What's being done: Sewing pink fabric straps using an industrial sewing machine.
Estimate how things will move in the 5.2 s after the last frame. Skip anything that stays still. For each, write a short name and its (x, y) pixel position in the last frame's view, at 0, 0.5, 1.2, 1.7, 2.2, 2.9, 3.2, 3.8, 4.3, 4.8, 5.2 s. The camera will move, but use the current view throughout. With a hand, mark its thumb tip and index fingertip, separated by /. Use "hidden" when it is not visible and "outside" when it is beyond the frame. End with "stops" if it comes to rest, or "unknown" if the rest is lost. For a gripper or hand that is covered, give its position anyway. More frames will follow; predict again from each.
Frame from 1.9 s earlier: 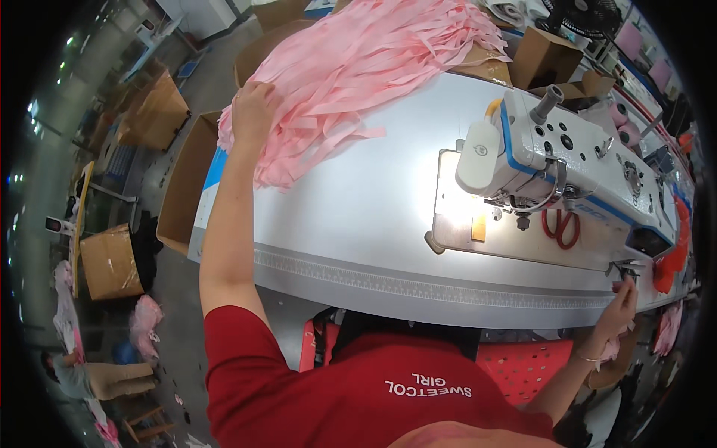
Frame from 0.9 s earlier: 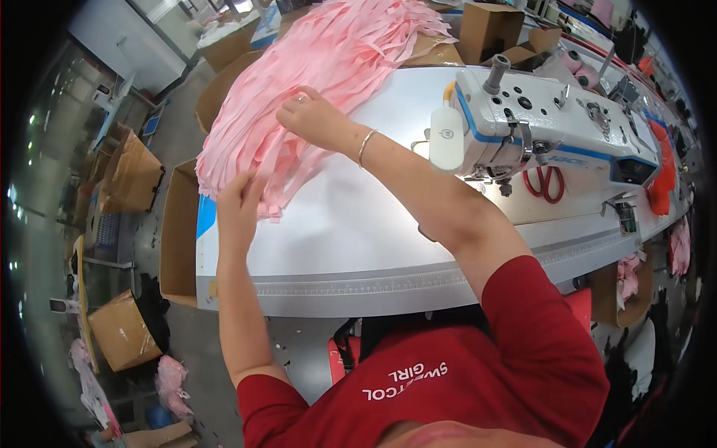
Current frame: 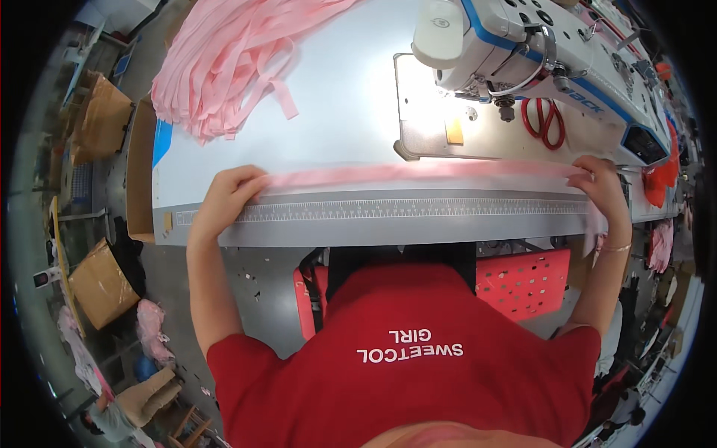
pink fabric strap: (437, 169) (454, 158) (443, 159) (445, 158) (447, 158) (447, 165) (377, 182) (409, 205) (413, 206) (429, 214) (440, 208)
pink fabric strap: (426, 172) (447, 159) (459, 157) (464, 157) (464, 159) (461, 168) (384, 186) (391, 217) (388, 217) (396, 226) (400, 218)
left hand: (265, 180)/(265, 186) (301, 176)/(302, 174) (279, 173)/(281, 165) (292, 177)/(300, 169) (293, 179)/(300, 170) (267, 174)/(267, 169) (215, 187)/(216, 184) (185, 219)/(186, 216) (181, 220)/(183, 217) (170, 227)/(171, 225) (167, 224)/(169, 223)
right hand: (571, 183)/(576, 169) (321, 170)/(317, 155) (305, 167)/(306, 160) (307, 178)/(313, 174) (308, 177)/(315, 174) (305, 193)/(316, 180) (391, 196)/(409, 191) (544, 214)/(551, 218) (585, 210)/(587, 217) (585, 211)/(587, 217) (589, 203)/(588, 208)

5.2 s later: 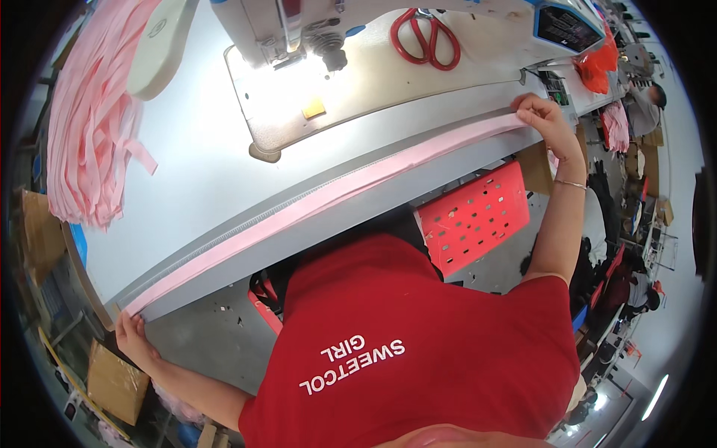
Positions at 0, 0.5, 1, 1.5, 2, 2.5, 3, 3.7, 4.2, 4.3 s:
pink fabric strap: (336, 188) (333, 168) (349, 184) (401, 232) (606, 190) (575, 74) hidden hidden hidden hidden
pink fabric strap: (329, 194) (329, 187) (310, 181) stops
pink fabric strap: hidden hidden hidden hidden hidden hidden hidden (101, 96) (84, 104) (69, 173)
left hand: (123, 311)/(124, 308) (118, 311)/(117, 308) (324, 210)/(302, 137) (126, 321)/(141, 288) (198, 231)/(177, 189) (124, 284)/(120, 276) (115, 224)/(110, 219) (101, 156)/(94, 159) (78, 322)/(45, 313) unknown
right hand: (518, 112)/(520, 118) (531, 103)/(530, 107) (650, 222)/(600, 168) (538, 171)/(522, 125) (637, 185)/(627, 173) (605, 65)/(607, 66) (271, 149)/(269, 142) (103, 127)/(95, 129) (125, 55)/(113, 57) (132, 52)/(115, 58)

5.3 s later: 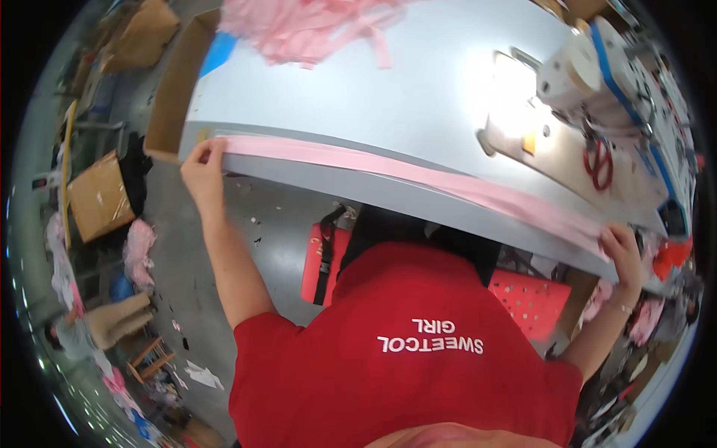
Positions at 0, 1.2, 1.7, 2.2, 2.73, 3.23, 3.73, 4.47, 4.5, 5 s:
pink fabric strap: (417, 177) (487, 200) (481, 197) (480, 197) (478, 198) (476, 198) (406, 175) (424, 208) (421, 203) (413, 196)
pink fabric strap: (426, 176) (494, 189) (486, 187) (484, 188) (484, 186) (488, 187) (427, 170) (459, 205) (456, 201) (436, 194)
left hand: (218, 143)/(215, 142) (353, 169)/(323, 156) (337, 169)/(315, 150) (330, 170)/(315, 151) (324, 166)/(315, 148) (304, 157)/(297, 147) (220, 139)/(215, 137) (207, 147)/(205, 147) (210, 146)/(207, 146) (204, 153)/(201, 151)
right hand: (598, 232)/(597, 239) (367, 171)/(367, 158) (353, 172)/(349, 162) (349, 171)/(348, 164) (346, 168)/(350, 160) (335, 167)/(336, 132) (473, 192)/(468, 181) (606, 251)/(604, 254) (605, 251)/(605, 252) (494, 211)/(504, 206)

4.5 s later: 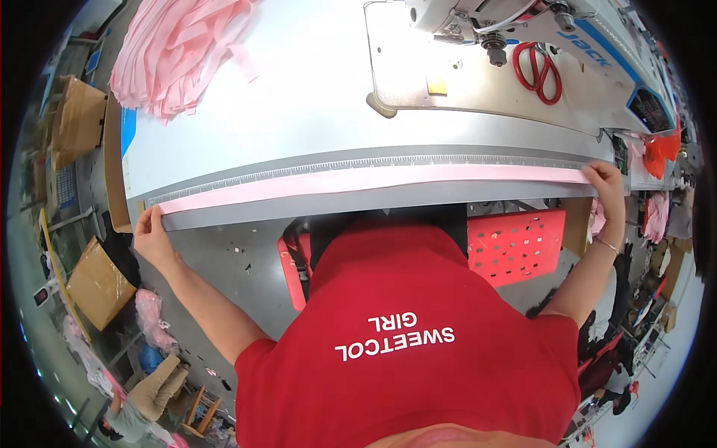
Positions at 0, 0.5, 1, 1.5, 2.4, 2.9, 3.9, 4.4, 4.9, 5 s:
pink fabric strap: (381, 176) (361, 175) (298, 187) (300, 188) (389, 185) (392, 188) (399, 184) (353, 186) (308, 189) (321, 187)
pink fabric strap: (381, 175) (361, 174) (297, 186) (299, 187) (390, 184) (392, 187) (399, 183) (353, 185) (307, 188) (320, 186)
left hand: (155, 207)/(153, 206) (152, 215)/(150, 214) (155, 210)/(152, 215) (161, 223)/(157, 213) (149, 231)/(146, 217) (149, 229)/(145, 216) unknown
right hand: (586, 169)/(586, 171) (428, 170)/(437, 161) (428, 175)/(436, 168) (428, 180)/(435, 173) (456, 178)/(458, 174) (445, 195)/(446, 182) (455, 178)/(459, 176) (460, 176)/(464, 172) (469, 175)/(475, 173) (468, 177)/(471, 172)

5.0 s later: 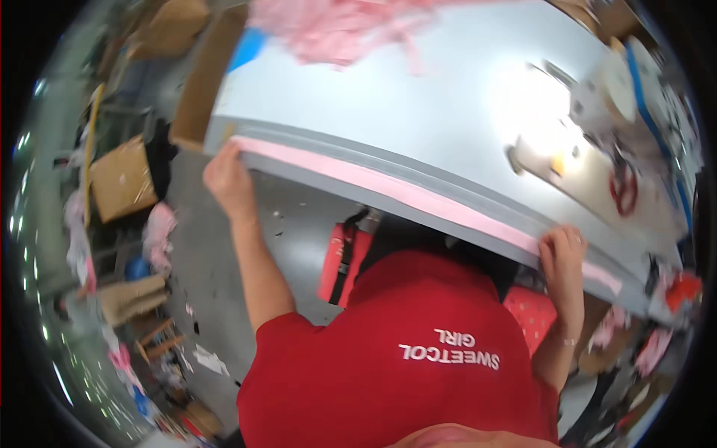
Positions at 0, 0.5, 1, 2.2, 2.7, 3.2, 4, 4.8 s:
pink fabric strap: (428, 202) (496, 231) (508, 228) (504, 223) (499, 218) (495, 215) (490, 207) (495, 118)
pink fabric strap: (428, 200) (497, 231) (509, 227) (504, 222) (500, 217) (495, 214) (490, 206) (495, 118)
left hand: (232, 160)/(235, 146) (500, 222)/(513, 205) (515, 231)/(519, 226) (506, 224)/(517, 218) (510, 223)/(514, 217) (503, 219)/(510, 216) (499, 213)/(504, 208) (478, 114)/(475, 111)
right hand: (541, 245)/(545, 242) (534, 243)/(540, 241) (533, 234)/(542, 236) (526, 231)/(535, 233) (527, 230)/(536, 231) (524, 228)/(534, 229) (518, 225)/(527, 225) (498, 223)/(500, 213)

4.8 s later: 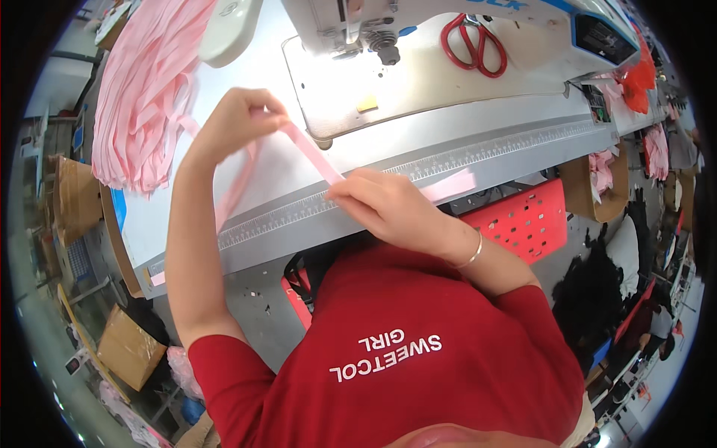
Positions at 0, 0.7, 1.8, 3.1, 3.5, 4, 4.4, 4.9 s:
pink fabric strap: (280, 121) (322, 96) (308, 100) (320, 100) (324, 101) (325, 98) (328, 104) (337, 98)
pink fabric strap: (280, 121) (322, 96) (308, 100) (320, 100) (324, 101) (325, 98) (328, 104) (337, 98)
left hand: (277, 125)/(274, 124) (315, 96)/(300, 89) (308, 93)/(302, 89) (314, 101)/(308, 84) (322, 101)/(322, 81) (333, 96)/(339, 65) (311, 127)/(320, 104) (311, 123)/(329, 100)
right hand: (346, 206)/(338, 198) (659, 86)/(651, 74) unknown

